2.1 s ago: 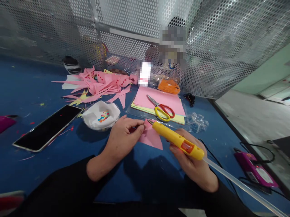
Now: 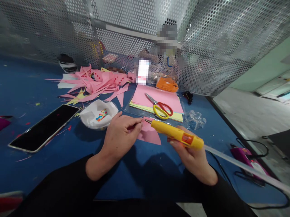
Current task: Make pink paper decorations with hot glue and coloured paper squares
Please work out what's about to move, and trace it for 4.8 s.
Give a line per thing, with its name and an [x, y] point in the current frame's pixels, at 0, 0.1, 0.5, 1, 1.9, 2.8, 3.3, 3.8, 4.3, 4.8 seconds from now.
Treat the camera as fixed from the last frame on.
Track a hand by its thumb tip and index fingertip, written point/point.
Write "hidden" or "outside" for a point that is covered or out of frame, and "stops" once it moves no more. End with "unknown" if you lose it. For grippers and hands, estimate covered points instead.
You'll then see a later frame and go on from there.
yellow hot glue gun: [177, 134] [189, 129] [201, 113] [198, 115] [202, 118] stops
folded pink paper decoration: [149, 133] [149, 131] [150, 135] [154, 136] [155, 142] [155, 144] [146, 138] [139, 110] [149, 101] [147, 108]
left hand: [141, 123]/[146, 124] [142, 124]/[146, 126] [145, 128]/[149, 130] [146, 129]/[149, 131] [151, 132]/[150, 138] [152, 133]/[148, 140] [151, 120]/[144, 129] [139, 92]/[133, 104] [149, 88]/[143, 100] [153, 89]/[146, 103]
right hand: [169, 138]/[170, 141] [181, 133]/[175, 135] [201, 119]/[200, 115] [203, 118]/[201, 114] [158, 129]/[155, 132] [154, 133]/[156, 130] [148, 124]/[151, 114] [147, 94]/[148, 94] [171, 77]/[171, 97] [153, 92]/[157, 102]

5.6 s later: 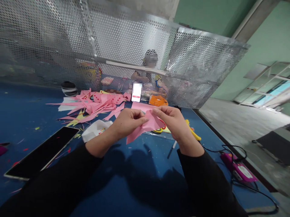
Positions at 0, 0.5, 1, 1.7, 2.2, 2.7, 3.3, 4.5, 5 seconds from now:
right hand: [151, 109]/[152, 117] [148, 113]/[154, 121] [148, 116]/[153, 121] [150, 110]/[152, 120] [148, 115]/[156, 122] [147, 116]/[149, 115] [148, 115]/[150, 112] stops

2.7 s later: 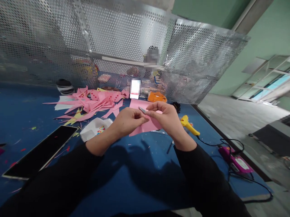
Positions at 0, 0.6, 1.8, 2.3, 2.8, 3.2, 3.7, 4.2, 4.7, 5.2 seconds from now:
folded pink paper decoration: [148, 124] [146, 122] [148, 123] [148, 123] [147, 121] [148, 116] [148, 116] [147, 107] [150, 115] [149, 126]
left hand: [149, 119]/[143, 125] [147, 115]/[141, 122] [149, 119]/[142, 125] [149, 117]/[143, 124] [149, 116]/[144, 123] [147, 104]/[144, 114] [144, 111]/[143, 114] [141, 104]/[140, 106] [148, 112]/[146, 115] [145, 123]/[142, 128]
right hand: [145, 112]/[147, 111] [147, 111]/[149, 108] [147, 109]/[149, 107] [146, 112]/[148, 108] [146, 112]/[148, 110] [153, 107]/[155, 105] [156, 103]/[157, 100] [155, 101]/[158, 99] [149, 111]/[150, 108] [146, 120]/[148, 118]

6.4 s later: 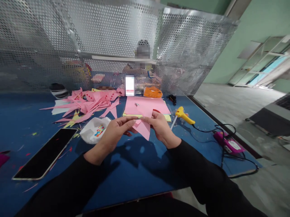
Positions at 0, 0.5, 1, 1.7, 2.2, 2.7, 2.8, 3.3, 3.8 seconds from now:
yellow hot glue gun: [183, 115] [183, 115] [181, 113] [184, 106] [156, 133] [154, 133] stops
folded pink paper decoration: [144, 124] [144, 124] [141, 124] [140, 125] [137, 124] [138, 128] stops
left hand: [137, 120]/[139, 119] [138, 125]/[137, 122] [135, 121]/[134, 119] [133, 121]/[134, 121] [132, 119]/[133, 120] [133, 121]/[134, 121] stops
right hand: [139, 117]/[142, 115] [138, 118]/[139, 116] [185, 116]/[183, 113] [182, 111]/[182, 108] [150, 134]/[149, 134] [147, 135]/[152, 137] stops

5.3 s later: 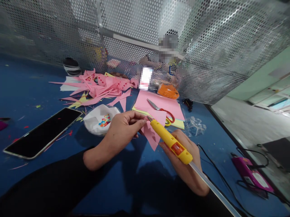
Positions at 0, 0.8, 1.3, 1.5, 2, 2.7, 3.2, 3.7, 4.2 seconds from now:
yellow hot glue gun: [170, 141] [176, 138] [181, 134] [195, 119] [201, 121] [208, 130] stops
folded pink paper decoration: [152, 130] [151, 128] [151, 128] [153, 126] [155, 127] [154, 131] [158, 131] [158, 132] [160, 134]
left hand: [150, 120]/[148, 121] [149, 119]/[147, 119] [147, 117]/[146, 117] [148, 118]/[145, 118] [149, 121]/[147, 120] [149, 122]/[150, 121] [149, 123]/[151, 127] [155, 129]/[151, 133] [161, 136]/[152, 140]
right hand: [161, 139]/[168, 148] [163, 141]/[168, 146] [169, 136]/[173, 142] [183, 123]/[180, 128] [198, 126]/[202, 123] [161, 120]/[160, 123] [161, 126]/[163, 115] [160, 127]/[159, 120] [156, 130]/[158, 126]

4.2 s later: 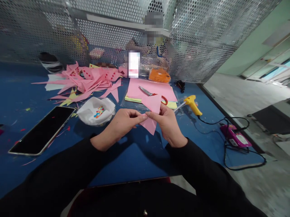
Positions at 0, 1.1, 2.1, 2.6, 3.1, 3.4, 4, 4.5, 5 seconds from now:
folded pink paper decoration: [151, 115] [153, 112] [151, 115] [152, 120] [152, 121] [153, 120] [149, 120] [146, 126] [147, 123]
left hand: [151, 116]/[145, 122] [149, 111]/[145, 120] [145, 112]/[143, 118] [146, 116]/[143, 122] [148, 118]/[143, 125] [149, 114]/[144, 125] [145, 117]/[140, 123] [148, 123]/[143, 129] [145, 119]/[141, 118]
right hand: [146, 112]/[149, 108] [148, 110]/[151, 107] [146, 111]/[148, 108] [152, 106]/[153, 103] [151, 106]/[153, 103] [153, 105]/[155, 103] [155, 105]/[157, 103] [151, 110]/[153, 107] [155, 108]/[156, 106]

